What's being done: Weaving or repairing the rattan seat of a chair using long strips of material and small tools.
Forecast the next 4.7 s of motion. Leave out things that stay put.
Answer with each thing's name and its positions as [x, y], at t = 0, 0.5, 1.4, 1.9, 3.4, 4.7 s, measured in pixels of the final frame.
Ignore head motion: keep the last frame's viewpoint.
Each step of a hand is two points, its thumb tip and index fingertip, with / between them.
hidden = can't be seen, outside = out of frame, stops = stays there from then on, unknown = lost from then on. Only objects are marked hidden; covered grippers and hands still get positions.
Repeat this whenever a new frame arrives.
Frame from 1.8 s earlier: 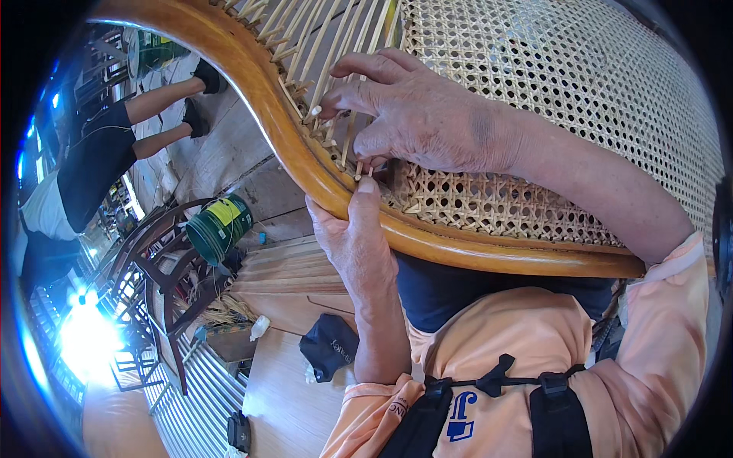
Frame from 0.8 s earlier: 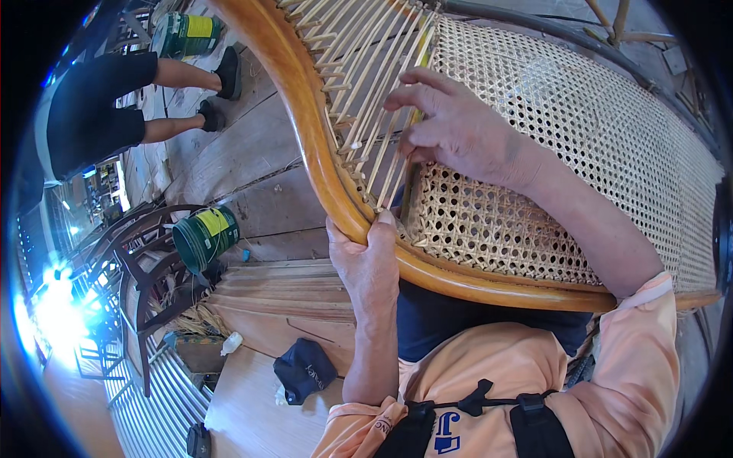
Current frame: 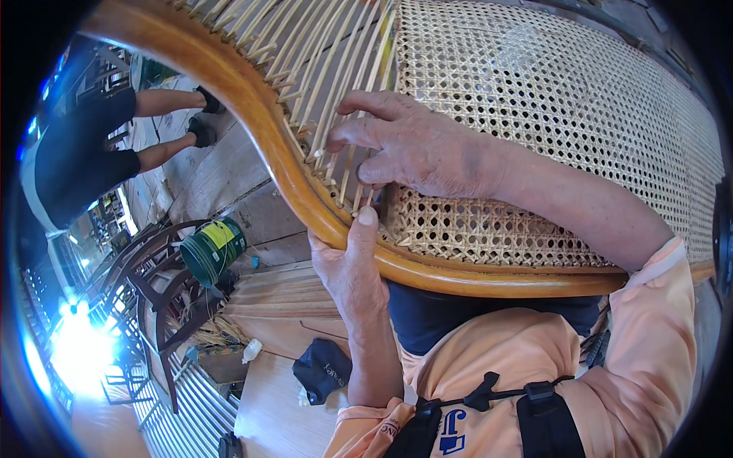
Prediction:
left hand: [367, 212]/[333, 189] [371, 203]/[347, 184] [313, 150]/[316, 141] [314, 153]/[318, 145] [311, 155]/[313, 146] [302, 160]/[312, 149]
right hand: [388, 178]/[380, 175] [404, 157]/[385, 136] [625, 307]/[631, 303] [624, 311]/[629, 306] [632, 308]/[633, 304] [628, 321]/[630, 316]

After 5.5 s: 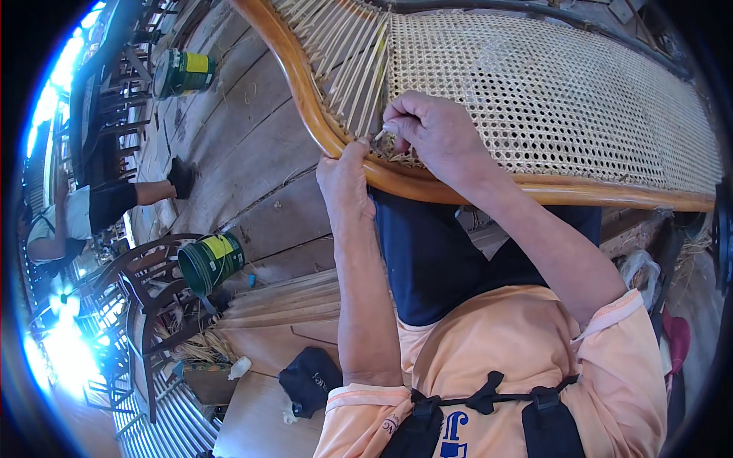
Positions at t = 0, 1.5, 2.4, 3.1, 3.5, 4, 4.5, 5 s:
small rattan peg: [380, 134] [364, 145] [361, 144] hidden hidden hidden hidden hidden
left hand: [362, 142]/[352, 132] [321, 145]/[341, 130] [323, 148]/[341, 126] [323, 174]/[347, 150] [295, 144]/[329, 116] [303, 139]/[334, 110] [311, 155]/[343, 132] [394, 230]/[416, 234]
right hand: [391, 123]/[392, 124] [375, 140]/[376, 136] [368, 138]/[371, 134] [464, 125]/[460, 115] [504, 150]/[502, 141] [504, 153]/[499, 144] [509, 145]/[503, 137] [525, 136]/[521, 129]

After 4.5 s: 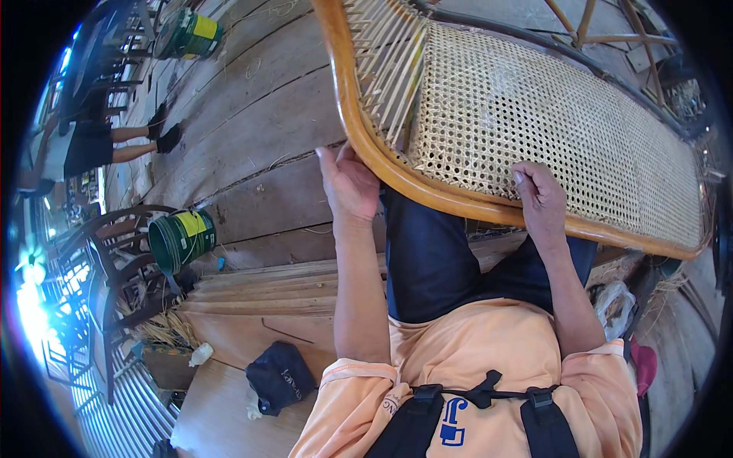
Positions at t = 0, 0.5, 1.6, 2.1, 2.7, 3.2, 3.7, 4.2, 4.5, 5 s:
thin rattan strip: hidden hidden [336, 406] [336, 406] [363, 405] [337, 404] [340, 405] [310, 430] [315, 424] [377, 301]
left hand: [325, 146]/[361, 129] [388, 235]/[407, 241] [385, 380]/[384, 385] [421, 367]/[398, 374] [395, 366]/[392, 364] [379, 381]/[384, 379] [380, 366]/[384, 366] [369, 379]/[368, 377] [368, 381]/[371, 373] [432, 375]/[435, 385]
right hand: [522, 175]/[518, 168] [537, 170]/[532, 163] [529, 154]/[529, 147] [525, 150]/[527, 143] [523, 149]/[522, 139] [523, 144]/[523, 135] [523, 145]/[522, 136] [467, 170]/[461, 165] [372, 370]/[356, 368] [360, 264]/[360, 272]

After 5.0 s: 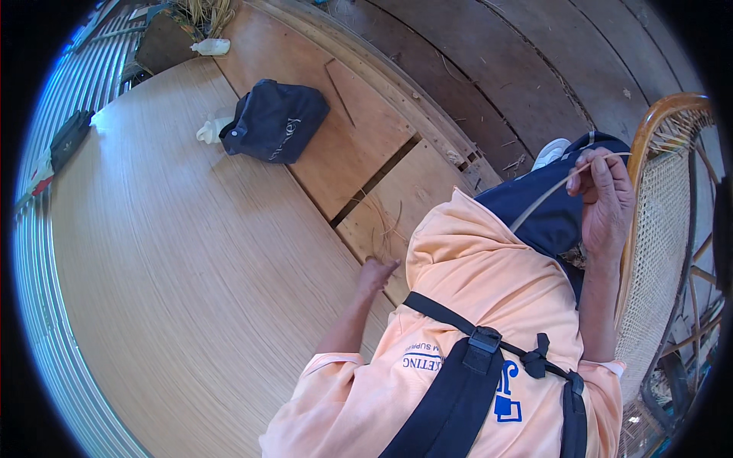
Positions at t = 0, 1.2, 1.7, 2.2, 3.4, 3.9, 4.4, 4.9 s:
thin rattan strip: [558, 187] [563, 194] [570, 203] [565, 201] [567, 202] [610, 231] [659, 315] [663, 213]
left hand: [391, 264]/[381, 274] [365, 218]/[359, 218] [371, 230]/[369, 226] [389, 210]/[382, 201] [382, 214]/[381, 212] [494, 180]/[494, 186] [578, 240]/[572, 237] [620, 179]/[613, 171]
right hand: [603, 161]/[589, 161] [599, 174]/[590, 175] [599, 176]/[594, 169] [599, 175]/[593, 168] [599, 176]/[592, 170] [559, 195]/[560, 191] [603, 250]/[602, 245] [661, 202]/[659, 200]

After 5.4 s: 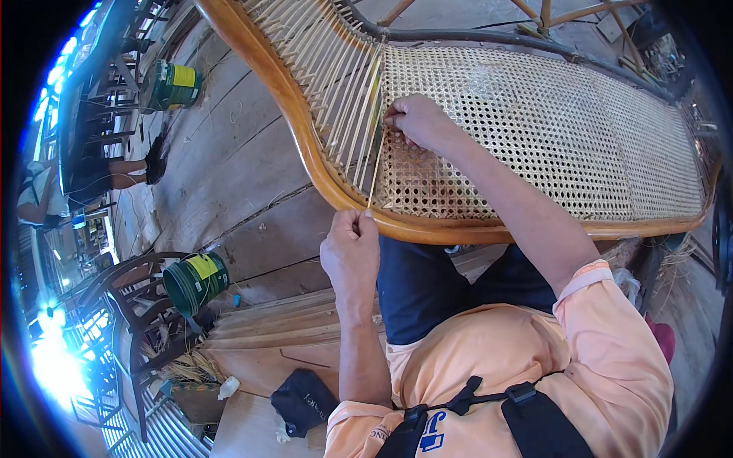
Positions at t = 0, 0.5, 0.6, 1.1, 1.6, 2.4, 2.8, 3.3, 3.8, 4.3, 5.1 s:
thin rattan strip: [377, 166] [373, 170] [371, 168] [376, 163] [425, 236] [559, 247] [524, 229] [570, 314] [520, 264] [510, 209] [541, 243]
flexible pale rattan strip: hidden hidden hidden hidden hidden hidden hidden hidden [538, 285] [514, 309] [576, 312]
left hand: [365, 211]/[361, 219] [359, 220]/[359, 229] [357, 219]/[358, 228] [361, 212]/[358, 223] [381, 276]/[379, 275] [587, 259]/[598, 271] [556, 257]/[549, 263] [583, 310]/[586, 296] [527, 291]/[524, 304] [527, 248]/[519, 239] [584, 277]/[587, 271]
right hand: [390, 123]/[387, 123] [391, 116]/[393, 114] [391, 114]/[392, 113] [398, 109]/[395, 108] [486, 222]/[483, 220] [561, 328]/[568, 320] [649, 252]/[648, 246] [553, 300]/[550, 293] [559, 274]/[553, 273] [593, 306]/[595, 294] [578, 346]/[581, 342]

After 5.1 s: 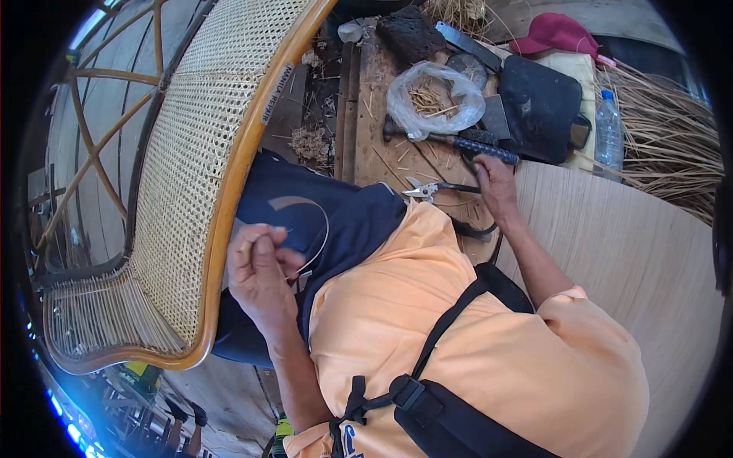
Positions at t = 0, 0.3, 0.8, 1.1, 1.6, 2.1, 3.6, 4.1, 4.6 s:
thin rattan strip: [281, 219] [303, 206] stops
flexible pale rattan strip: [324, 238] [272, 197] [289, 218] [314, 188] [308, 216] [299, 246] [282, 324] [229, 340] [253, 286]
small wooden-handled knife: hidden hidden [460, 225] [460, 213] [307, 271] [288, 287] [428, 140] [459, 227] hidden
left hand: [262, 237]/[264, 225] [278, 247]/[286, 251] [297, 252]/[302, 250] [310, 242]/[316, 252] [305, 281]/[307, 284] [301, 315]/[307, 319] [299, 358]/[304, 358] [280, 316]/[268, 313] [296, 289]/[300, 279]
right hand: [475, 170]/[473, 163] [453, 244]/[450, 233] [461, 226]/[458, 214] [449, 188]/[432, 178] [312, 288]/[306, 265] [295, 305]/[291, 289] [403, 122]/[409, 129] [461, 221]/[459, 210] [435, 204]/[431, 192]

